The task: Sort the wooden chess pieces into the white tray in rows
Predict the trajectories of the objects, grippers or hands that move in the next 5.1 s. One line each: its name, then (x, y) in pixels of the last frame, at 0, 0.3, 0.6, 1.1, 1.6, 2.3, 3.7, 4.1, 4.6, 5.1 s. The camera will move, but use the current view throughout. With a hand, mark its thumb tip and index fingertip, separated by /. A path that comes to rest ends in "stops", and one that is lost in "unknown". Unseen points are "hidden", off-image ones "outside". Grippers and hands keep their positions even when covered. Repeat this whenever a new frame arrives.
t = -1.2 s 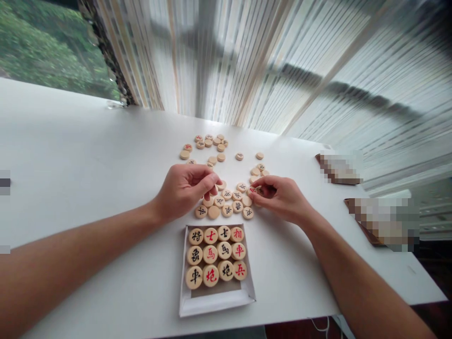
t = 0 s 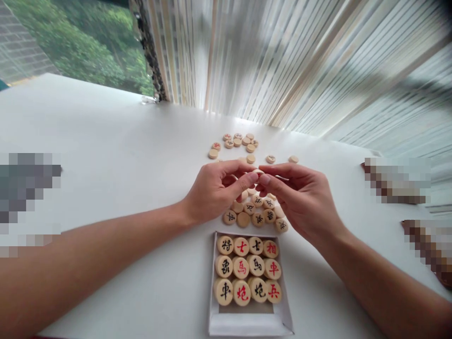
round wooden chess piece with red 兵 character: (258, 175) (258, 181) (257, 182) (257, 184) (258, 185) (257, 177) (261, 187) (261, 190) (261, 190) (257, 186)
left hand: (262, 179)/(262, 179) (257, 177)/(261, 183) (255, 179)/(262, 187) (260, 186)/(265, 190) (258, 184)/(266, 185) (261, 187)/(264, 171) (263, 197)/(264, 182) (263, 201)/(265, 187) (264, 204)/(265, 190) (264, 198)/(263, 184)
right hand: (257, 179)/(258, 171) (261, 178)/(260, 173) (260, 178)/(259, 175) (254, 186)/(260, 181) (261, 179)/(262, 179) (258, 182)/(254, 171) (253, 198)/(256, 183) (254, 199)/(259, 192) (255, 191)/(259, 194) (259, 187)/(254, 188)

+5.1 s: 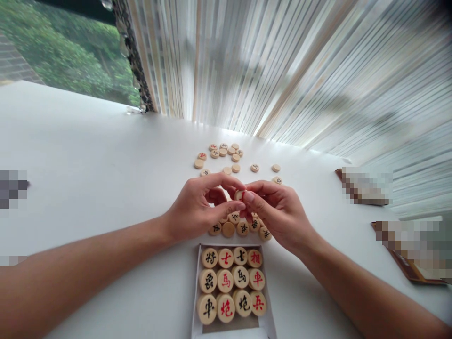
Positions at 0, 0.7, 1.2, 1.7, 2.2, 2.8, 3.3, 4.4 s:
round wooden chess piece with red 兵 character: (239, 196) (240, 191) (247, 203) (250, 204) (251, 203) (252, 216) stops
left hand: (247, 207)/(246, 193) (248, 206)/(241, 187) (248, 212)/(251, 198) (245, 212)/(252, 198) (248, 216)/(249, 199) (249, 225)/(253, 213) stops
right hand: (240, 197)/(237, 198) (240, 199)/(239, 186) (248, 212)/(247, 197) (250, 212)/(248, 197) (251, 212)/(248, 212) (244, 234)/(249, 226) (249, 218)/(252, 233) (248, 224)/(251, 234)

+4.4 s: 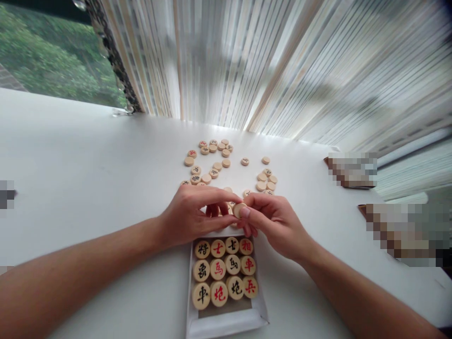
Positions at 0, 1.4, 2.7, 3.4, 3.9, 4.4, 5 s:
round wooden chess piece with red 兵 character: (239, 210) (239, 200) (241, 222) (261, 230) (274, 279) (259, 291) (253, 290)
left hand: (239, 218)/(240, 207) (235, 208)/(233, 201) (236, 220)/(242, 223) (229, 210)/(239, 214) stops
right hand: (234, 214)/(239, 224) (240, 205)/(234, 209) (239, 234)/(239, 224) (257, 242)/(263, 231) (272, 288)/(280, 279) (264, 302)/(262, 291) (261, 296)/(258, 293)

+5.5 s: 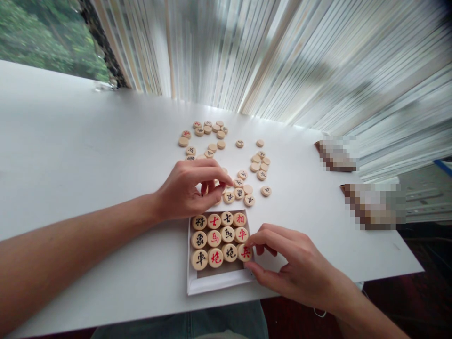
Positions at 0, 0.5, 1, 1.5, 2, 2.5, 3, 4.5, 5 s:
round wooden chess piece with black character: (242, 175) (242, 175) (242, 175) (242, 175) (242, 175) (242, 175) (242, 175) (237, 159) (224, 166)
left hand: (222, 185)/(233, 189) (222, 186)/(233, 190) (216, 177)/(228, 179) (215, 166)/(222, 169) (210, 158)/(217, 161) (199, 145)/(203, 146) (201, 148)/(205, 149) (205, 155)/(210, 158) (221, 169)/(219, 164)
right hand: (250, 259)/(250, 255) (258, 253)/(259, 245) (249, 140)/(252, 145) (266, 134)/(262, 149) (271, 134)/(263, 152) (277, 129)/(265, 149) (254, 150)/(250, 155) (236, 162)/(236, 155) (221, 176)/(225, 167)

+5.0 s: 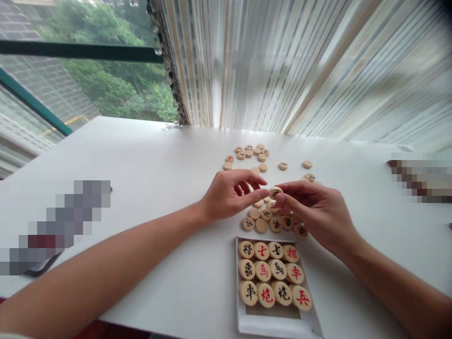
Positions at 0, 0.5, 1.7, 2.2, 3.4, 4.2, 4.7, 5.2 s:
round wooden chess piece with black character: (276, 193) (276, 194) (277, 194) (278, 194) (284, 203) (280, 201) (278, 192) (278, 194)
left hand: (271, 194)/(266, 188) (271, 198)/(271, 193) (270, 200)/(276, 187) (270, 200)/(281, 192) (274, 210)/(289, 202) (275, 210)/(284, 194) (275, 198)/(277, 180) (276, 202)/(276, 186)
right hand: (271, 202)/(273, 191) (274, 203)/(273, 195) (275, 196)/(270, 190) (272, 206)/(270, 193) (271, 218)/(276, 207) (278, 212)/(276, 205) (275, 203)/(274, 186) (274, 206)/(275, 191)

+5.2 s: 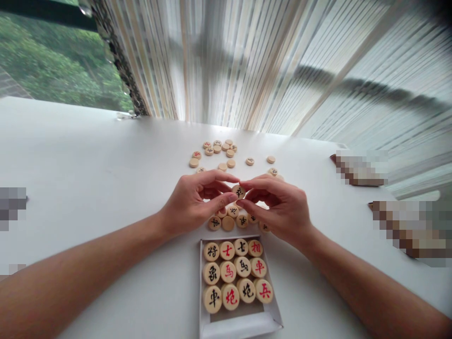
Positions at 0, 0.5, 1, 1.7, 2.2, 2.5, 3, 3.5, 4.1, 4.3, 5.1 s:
round wooden chess piece with black character: (239, 192) (240, 191) (239, 197) (239, 199) (240, 203) (241, 204) (241, 205) (240, 201) (241, 198) (241, 200) (241, 203)
left hand: (239, 201)/(240, 184) (241, 201)/(244, 189) (241, 210)/(245, 188) (241, 212)/(246, 195) (244, 214)/(247, 199) (243, 215)/(246, 199) (242, 214)/(247, 200) (242, 213)/(246, 195) (241, 205)/(243, 198) (238, 201)/(243, 198) (227, 198)/(236, 196)
right hand: (238, 205)/(238, 189) (238, 198)/(235, 197) (240, 196)/(241, 208) (234, 210)/(241, 212) (235, 204)/(249, 219) (234, 208)/(249, 218) (233, 210)/(246, 217) (236, 207)/(247, 214) (237, 208)/(238, 203) (239, 205)/(234, 201) (241, 212)/(241, 204)

